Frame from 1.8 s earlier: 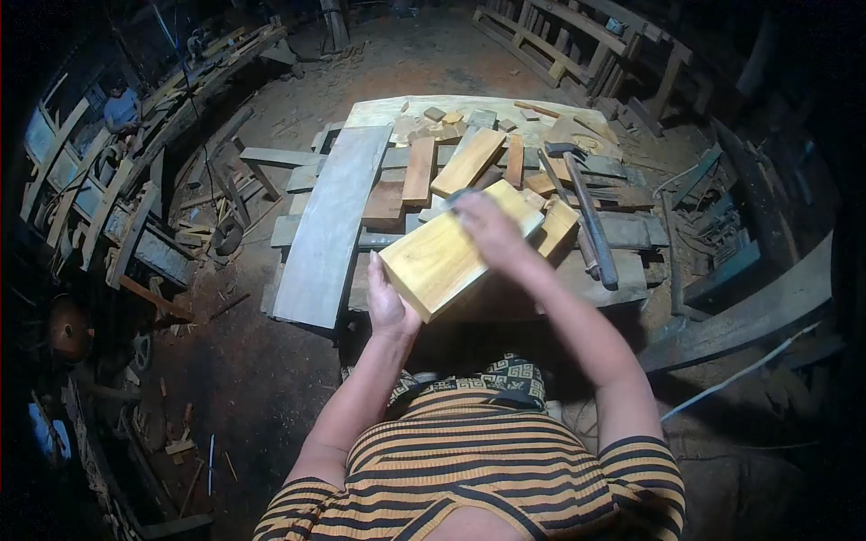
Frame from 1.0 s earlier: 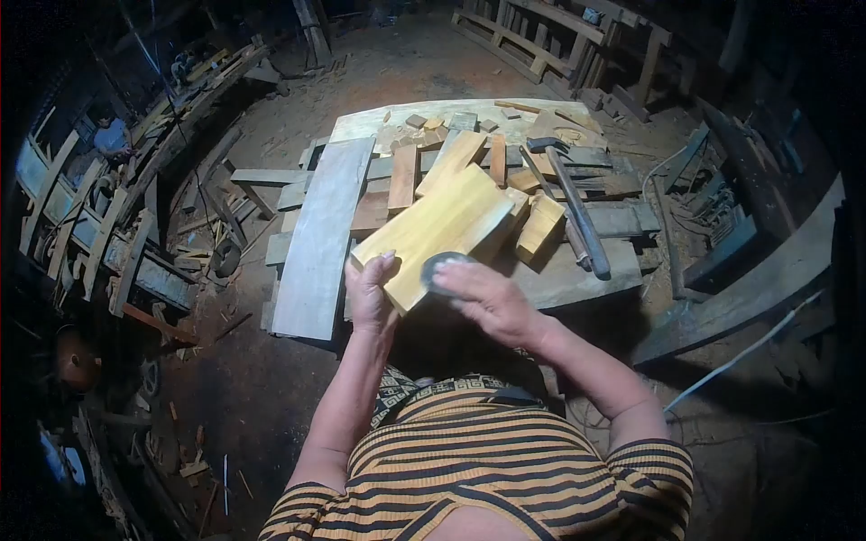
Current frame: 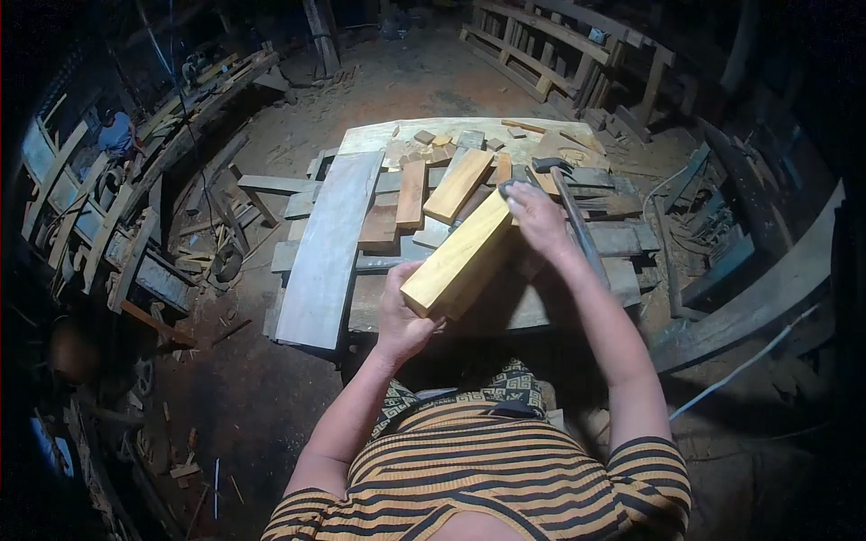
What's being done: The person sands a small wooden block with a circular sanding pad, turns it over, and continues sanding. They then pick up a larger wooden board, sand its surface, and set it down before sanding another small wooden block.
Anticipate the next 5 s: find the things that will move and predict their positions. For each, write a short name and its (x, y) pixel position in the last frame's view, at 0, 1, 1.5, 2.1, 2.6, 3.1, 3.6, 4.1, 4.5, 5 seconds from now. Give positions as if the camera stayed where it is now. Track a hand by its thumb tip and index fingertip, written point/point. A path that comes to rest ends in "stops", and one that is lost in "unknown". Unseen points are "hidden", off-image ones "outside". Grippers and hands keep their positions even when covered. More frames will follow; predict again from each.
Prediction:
yellow wooden block: (463, 252) (460, 247) (449, 239) (433, 242) (430, 239) (428, 239) (426, 173) (437, 141) (461, 141) (458, 146)
round gray sanding pad: (516, 193) (448, 233) (400, 274) (402, 297) (422, 284) (427, 238) (439, 198) (455, 146) (472, 94) (464, 95)
left hand: (452, 309)/(420, 268) (445, 310)/(417, 267) (409, 286)/(389, 257) (356, 264)/(384, 260) (349, 254)/(377, 246) (348, 237)/(378, 233) (458, 211)/(417, 168) (467, 152)/(413, 125) (475, 152)/(453, 127) (478, 156)/(451, 127)
right hand: (508, 203)/(504, 193) (448, 262)/(434, 244) (405, 304)/(388, 280) (412, 320)/(395, 304) (422, 311)/(410, 287) (425, 259)/(413, 239) (466, 182)/(456, 180) (460, 190)/(440, 151) (455, 112)/(448, 99) (446, 117)/(437, 106)

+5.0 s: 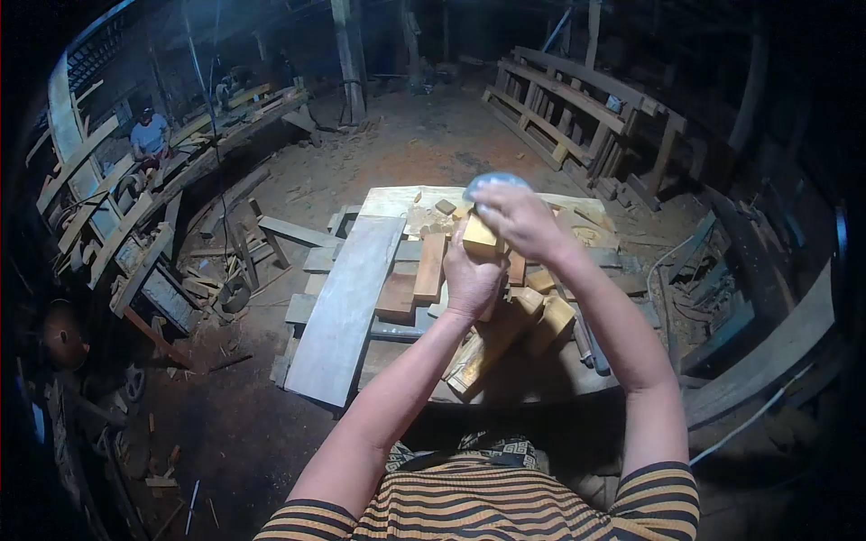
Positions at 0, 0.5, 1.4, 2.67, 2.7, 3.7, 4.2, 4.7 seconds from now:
yellow wooden block: (486, 238) (482, 238) (474, 246) (443, 279) (438, 280) (417, 311) (419, 318) (425, 319)
round gray sanding pad: (497, 191) (478, 219) (462, 216) (441, 244) (426, 251) (486, 279) (481, 297) (466, 306)
left hand: (503, 249)/(481, 218) (495, 244)/(473, 216) (484, 251)/(469, 227) (387, 266)/(412, 259) (380, 270)/(408, 263) (355, 329)/(378, 313) stops
right hand: (478, 212)/(470, 198) (468, 245)/(459, 225) (476, 236)/(455, 219) (431, 262)/(425, 243) (419, 272)/(412, 249) (474, 281)/(473, 273) (471, 307)/(468, 294) (456, 322)/(452, 307)

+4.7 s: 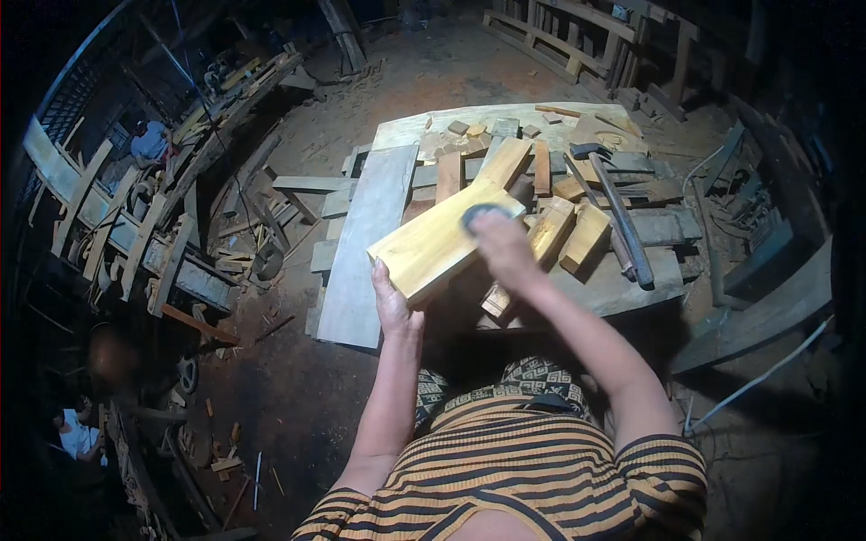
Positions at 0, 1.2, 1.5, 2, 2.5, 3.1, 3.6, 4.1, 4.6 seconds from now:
yellow wooden block: (445, 241) (442, 245) (452, 239) (447, 229) (449, 231) (448, 232) (454, 234) (461, 248) (460, 250)
round gray sanding pad: (487, 220) (494, 187) (447, 242) (467, 203) (484, 171) (471, 186) (488, 166) (504, 210) (467, 222)
left hand: (376, 261)/(393, 248) (382, 271)/(395, 260) (394, 269)/(409, 261) (398, 276)/(415, 270) (399, 274)/(418, 270) (400, 275)/(419, 273) (402, 273)/(419, 273) (419, 275)/(403, 272) (392, 282)/(408, 272)
right hand: (478, 239)/(472, 224) (480, 189)/(479, 189) (445, 269)/(433, 247) (460, 226)/(453, 208) (471, 189)/(468, 175) (463, 210)/(456, 193) (479, 186)/(474, 170) (492, 223)/(486, 216) (462, 241)/(453, 229)

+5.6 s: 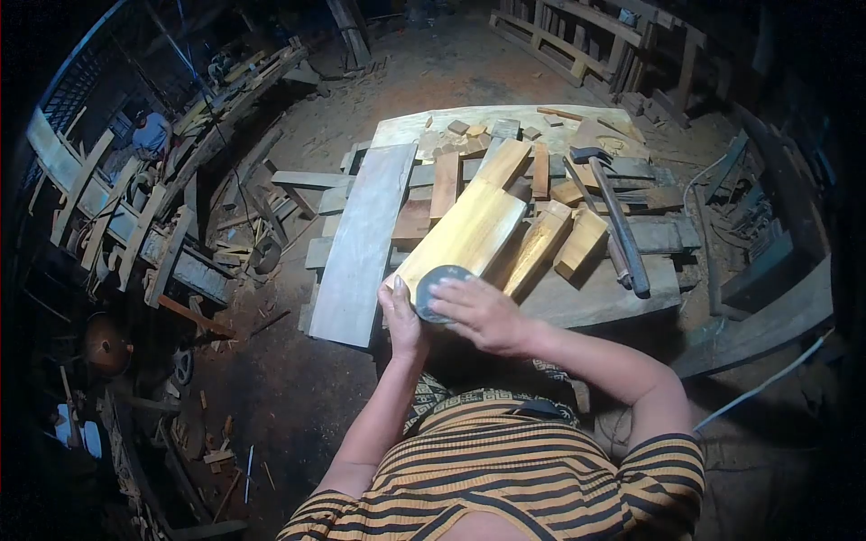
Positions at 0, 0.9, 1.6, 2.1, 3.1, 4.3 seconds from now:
yellow wooden block: (459, 246) (458, 252) (458, 251) (456, 243) (457, 245) (435, 237)
round gray sanding pad: (444, 293) (505, 199) (507, 191) (423, 291) (436, 306) (464, 162)
right hand: (455, 320)/(437, 302) (475, 209)/(476, 202) (501, 203)/(503, 187) (434, 307)/(412, 293) (449, 315)/(423, 297) (457, 175)/(453, 161)

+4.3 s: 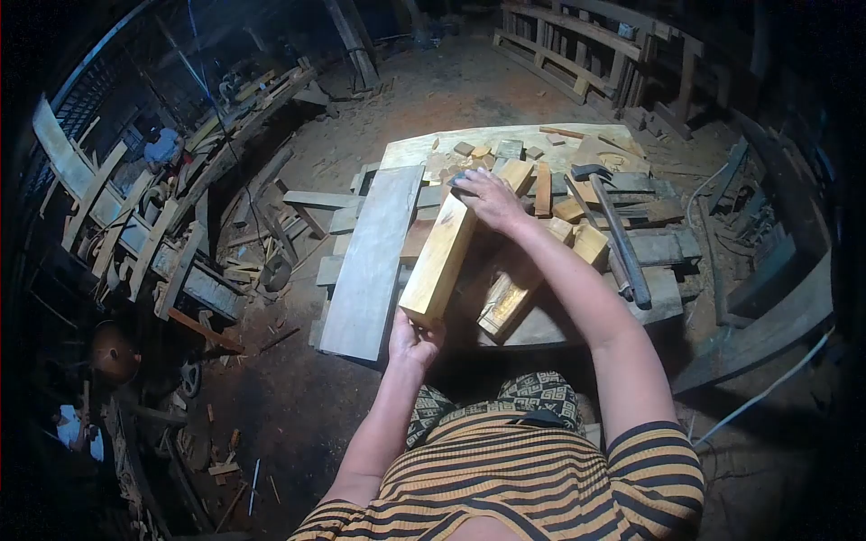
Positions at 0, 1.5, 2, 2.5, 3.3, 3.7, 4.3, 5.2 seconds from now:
yellow wooden block: (441, 254) (421, 254) (412, 248) (409, 254) (400, 258) (397, 259) (394, 259) (452, 216)
round gray sanding pad: (468, 183) (415, 221) (411, 304) (433, 275) (414, 258) (394, 286) (396, 281) (558, 246)
left hand: (404, 297)/(423, 298) (379, 298)/(423, 283) (373, 301)/(411, 282) (372, 303)/(413, 284) (370, 305)/(409, 283) (370, 306)/(406, 284) (367, 305)/(406, 283) (397, 251)/(440, 237)
right hand: (462, 195)/(457, 182) (421, 237)/(406, 221) (433, 322)/(401, 308) (444, 295)/(423, 274) (430, 274)/(406, 262) (410, 305)/(383, 295) (405, 300)/(386, 288) (561, 252)/(551, 247)

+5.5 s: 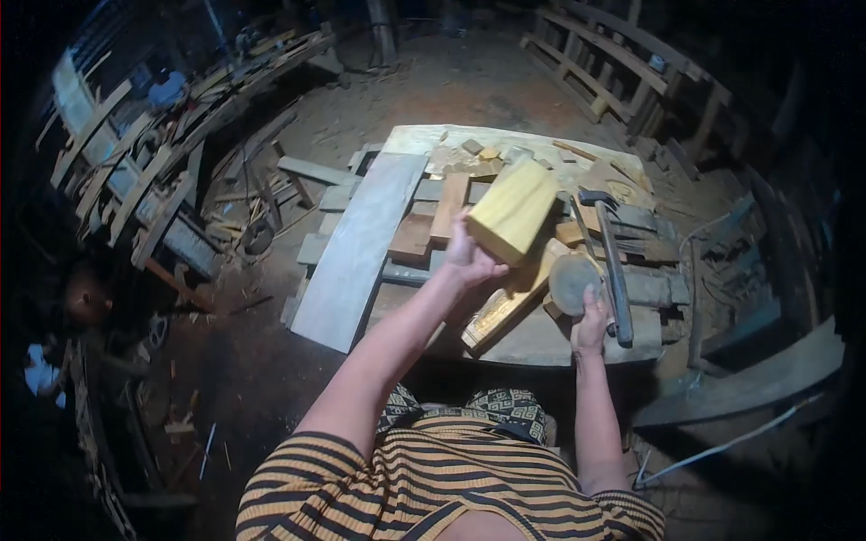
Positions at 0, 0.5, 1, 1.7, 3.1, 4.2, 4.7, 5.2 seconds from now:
round gray sanding pad: (575, 284) (568, 286) (565, 283) (563, 285) hidden (488, 167) (434, 274) (431, 280)
long gray wooden board: (357, 248) (357, 248) (357, 248) (348, 245) (436, 269) stops
left hand: (464, 206)/(505, 215) (471, 224)/(475, 235) (294, 332)/(294, 335) (297, 298)/(305, 286) (305, 305)/(347, 286) (306, 317)/(348, 292) stops
right hand: (590, 287)/(580, 275) (579, 286)/(585, 272) (576, 280)/(577, 269) (565, 281)/(568, 273) (535, 196)/(528, 182) (482, 186)/(476, 172) (435, 297)/(421, 287) (427, 299)/(419, 290)

